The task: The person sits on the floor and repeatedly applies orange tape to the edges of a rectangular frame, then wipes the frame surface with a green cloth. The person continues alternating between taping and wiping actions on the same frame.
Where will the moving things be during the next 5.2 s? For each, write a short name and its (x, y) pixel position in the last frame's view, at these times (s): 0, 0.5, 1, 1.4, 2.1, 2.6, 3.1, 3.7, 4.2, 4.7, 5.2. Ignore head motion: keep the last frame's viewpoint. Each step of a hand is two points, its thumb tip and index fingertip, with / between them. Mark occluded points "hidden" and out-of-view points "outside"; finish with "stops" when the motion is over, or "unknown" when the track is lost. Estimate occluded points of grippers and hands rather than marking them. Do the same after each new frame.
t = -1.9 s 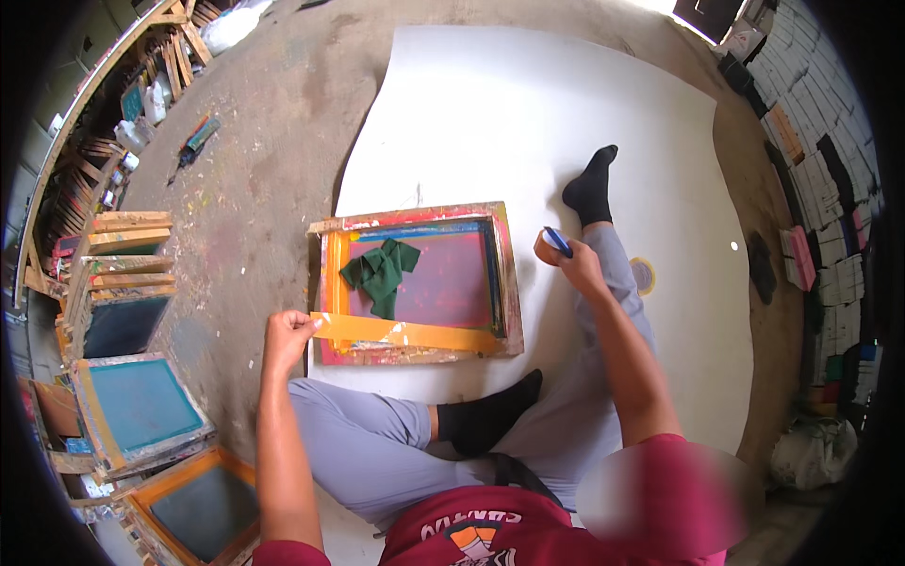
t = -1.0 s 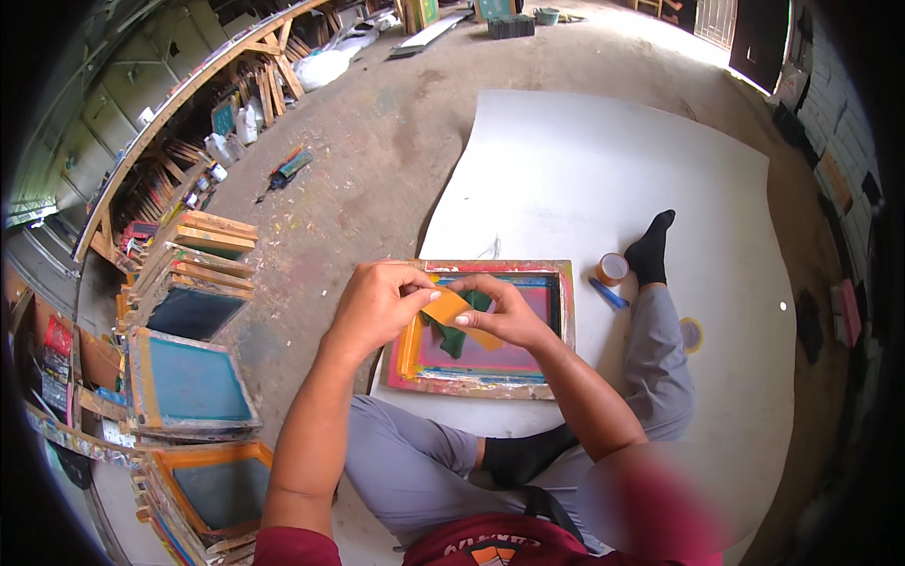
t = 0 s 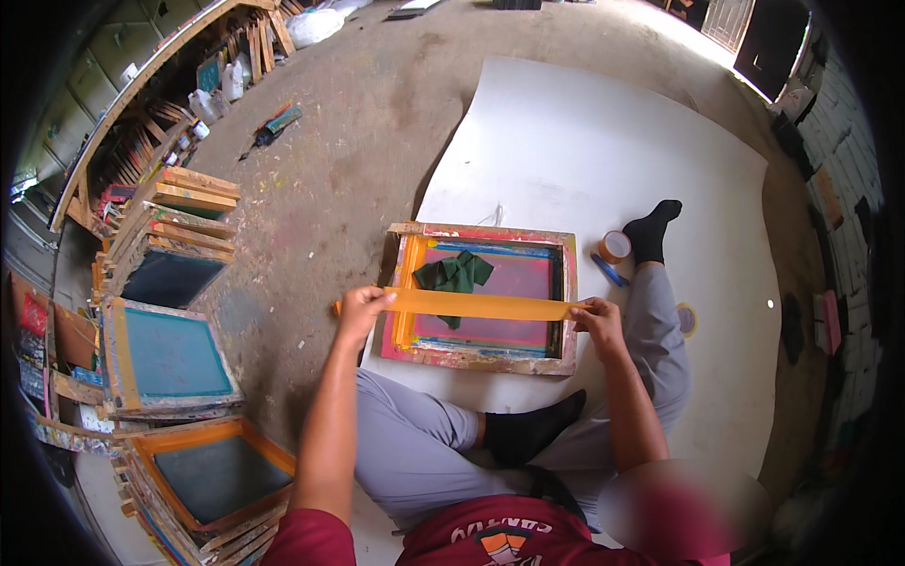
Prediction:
strip of orange tape: (481, 306) (531, 299) (488, 321) (481, 344) (477, 349) (476, 352) stops
left hand: (393, 296)/(391, 297) (458, 278)/(455, 284) (403, 309)/(400, 311) (399, 336)/(394, 334) (394, 342)/(390, 334) (395, 344)/(393, 341) (397, 349)/(397, 347) stops
right hand: (571, 307)/(573, 309) (609, 309)/(609, 313) (578, 323)/(579, 324) (570, 345)/(572, 345) (562, 352)/(567, 350) (561, 357)/(557, 351) (559, 360)/(557, 357) (559, 360)/(556, 362) stops

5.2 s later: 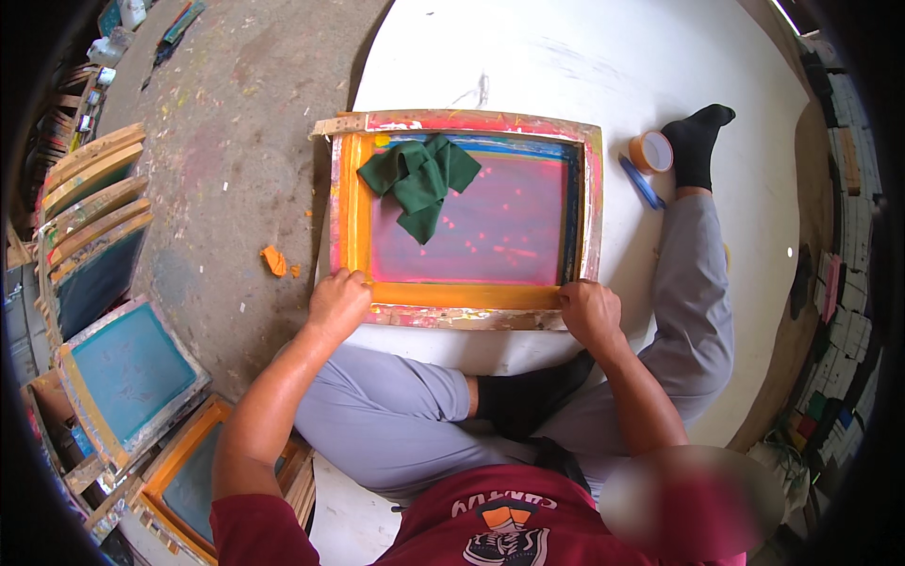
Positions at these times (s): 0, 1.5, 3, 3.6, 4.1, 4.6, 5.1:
left hand: (357, 299)/(356, 296) (355, 297)/(356, 297) (357, 294)/(354, 292) (353, 291)/(355, 290) (358, 285)/(357, 284) (359, 281)/(358, 278) (421, 309)/(414, 275)

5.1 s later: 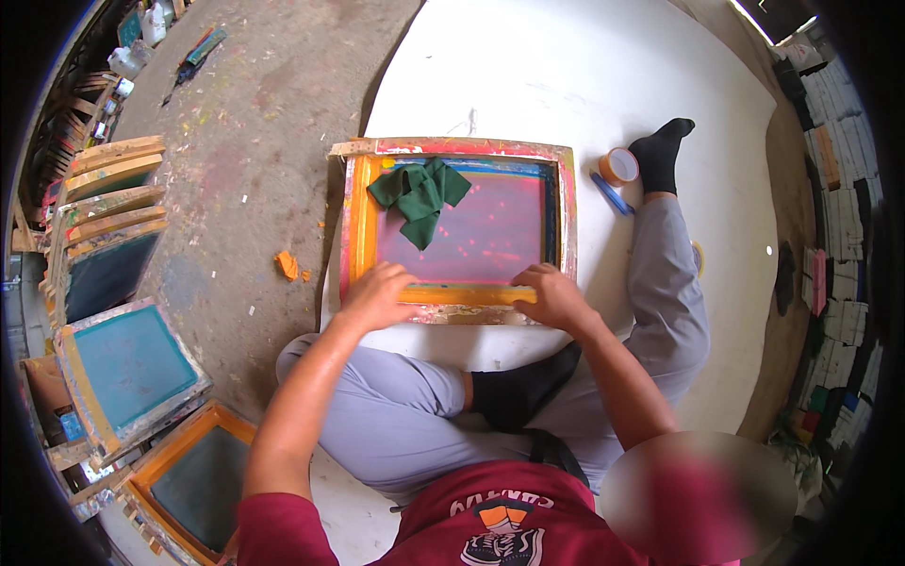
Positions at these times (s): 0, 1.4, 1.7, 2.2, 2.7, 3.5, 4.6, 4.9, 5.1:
green cloth: (419, 194) (419, 194) (419, 194) (419, 194) (415, 198) (398, 266) (396, 248) (391, 248) (389, 249)
strip of orange tape: (460, 296) (446, 294) (433, 285) (424, 284) (390, 277) stops
left hand: (419, 311)/(412, 281) (409, 328)/(408, 309) (402, 317)/(398, 302) (356, 290)/(345, 280) (360, 288)/(349, 281) stops
right hand: (519, 303)/(519, 283) (482, 332)/(488, 309) (437, 335)/(438, 312) (382, 335)/(384, 304) (430, 194)/(438, 179) (380, 320)/(378, 307) (389, 305)/(383, 296) (387, 303)/(382, 298) (392, 307)/(386, 303)

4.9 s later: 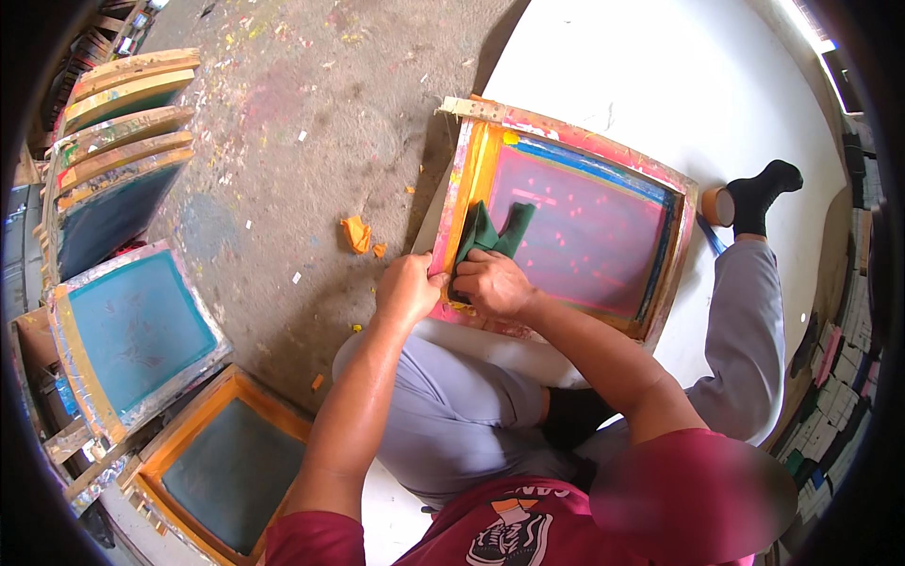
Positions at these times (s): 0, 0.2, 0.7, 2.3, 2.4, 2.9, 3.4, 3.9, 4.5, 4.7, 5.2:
green cloth: (488, 235) (486, 236) (493, 246) (558, 272) (563, 272) (513, 262) (608, 279) (610, 281) (610, 278) (622, 285) (615, 275)
left hand: (444, 277)/(432, 265) (442, 277)/(431, 266) (445, 276)/(431, 264) (447, 279)/(438, 268) (447, 281)/(438, 270) (441, 274)/(431, 263) (431, 273)/(423, 260) (429, 275)/(419, 260) (426, 269)/(420, 254) stops
right hand: (470, 297)/(465, 290) (476, 303)/(470, 297) (495, 301)/(494, 296) (576, 322)/(565, 318) (588, 325)/(577, 322) (527, 309)/(523, 306) (622, 328)/(619, 326) (633, 328)/(629, 329) (638, 326)/(634, 327) (642, 281)/(640, 278) (633, 330)/(631, 330)

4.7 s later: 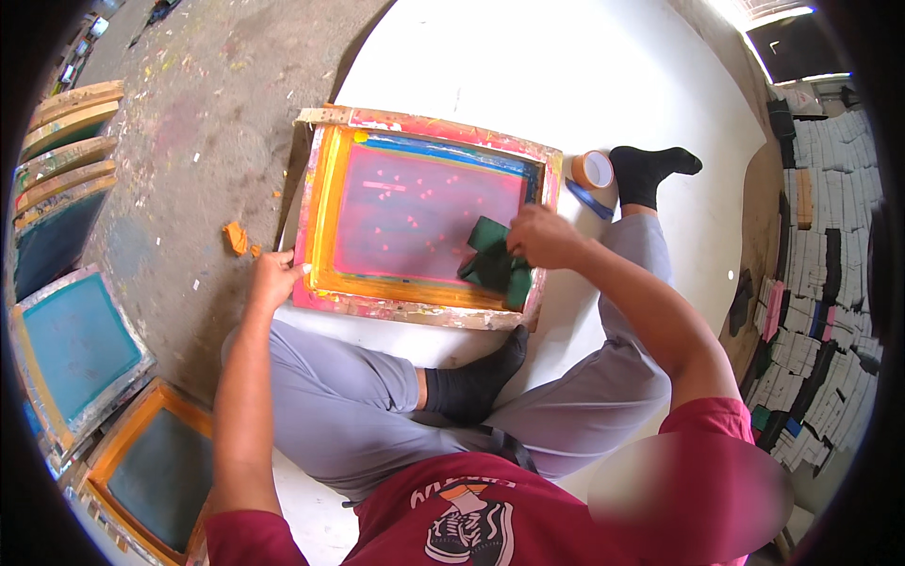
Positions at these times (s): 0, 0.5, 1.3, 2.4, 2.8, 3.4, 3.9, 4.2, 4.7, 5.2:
green cloth: (496, 262) (493, 255) (466, 264) (472, 263) (474, 257) (411, 251) (405, 253) (493, 264) (416, 201) (422, 185)
right hand: (515, 254)/(514, 253) (520, 306)/(519, 306) (438, 309)/(439, 311) (497, 306)/(490, 308) (483, 301)/(479, 303) (378, 292)/(377, 290) (422, 294)/(422, 297) (513, 304)/(509, 303) (437, 202)/(436, 183) (531, 227)/(531, 202)

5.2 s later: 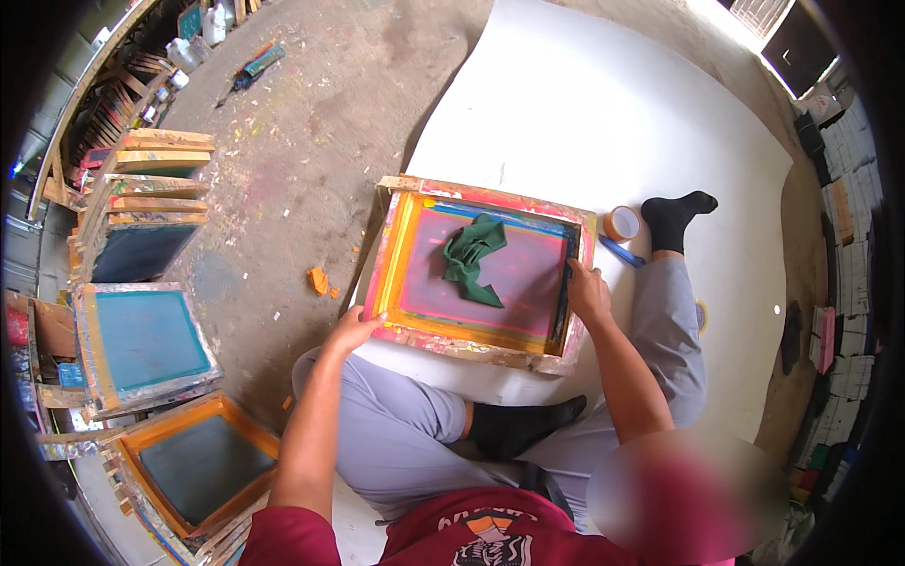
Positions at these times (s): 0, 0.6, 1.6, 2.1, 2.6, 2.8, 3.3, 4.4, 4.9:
paint-stained wooden screen frame with pink mesh: (482, 275) (475, 257) (464, 260) (462, 260) (465, 261) (467, 260) (447, 272) (466, 265) (470, 265)
green cloth: (474, 255) (474, 255) (474, 255) (474, 255) (474, 255) (474, 255) (474, 255) (421, 200) (433, 249)
strip of orange tape: (462, 333) (422, 285) (397, 263) stops
tangled scrap of whitish string: (501, 170) (501, 170) (501, 170) (551, 185) (603, 200) (625, 190) (351, 275) (310, 290) (310, 290)
left hand: (383, 313)/(366, 312) (408, 266)/(368, 250) (392, 298)/(373, 276) (391, 303)/(374, 280) (393, 298)/(374, 275) (400, 295)/(376, 269) (347, 269)/(359, 256) (393, 291)/(381, 275) (393, 290)/(384, 273)
right hand: (573, 281)/(573, 259) (552, 300)/(571, 280) (549, 238)/(558, 215) (543, 200)/(538, 191) (596, 201)/(596, 204) (612, 192)/(611, 195) (368, 270)/(369, 266) (433, 191)/(432, 187) (415, 260)/(413, 260)

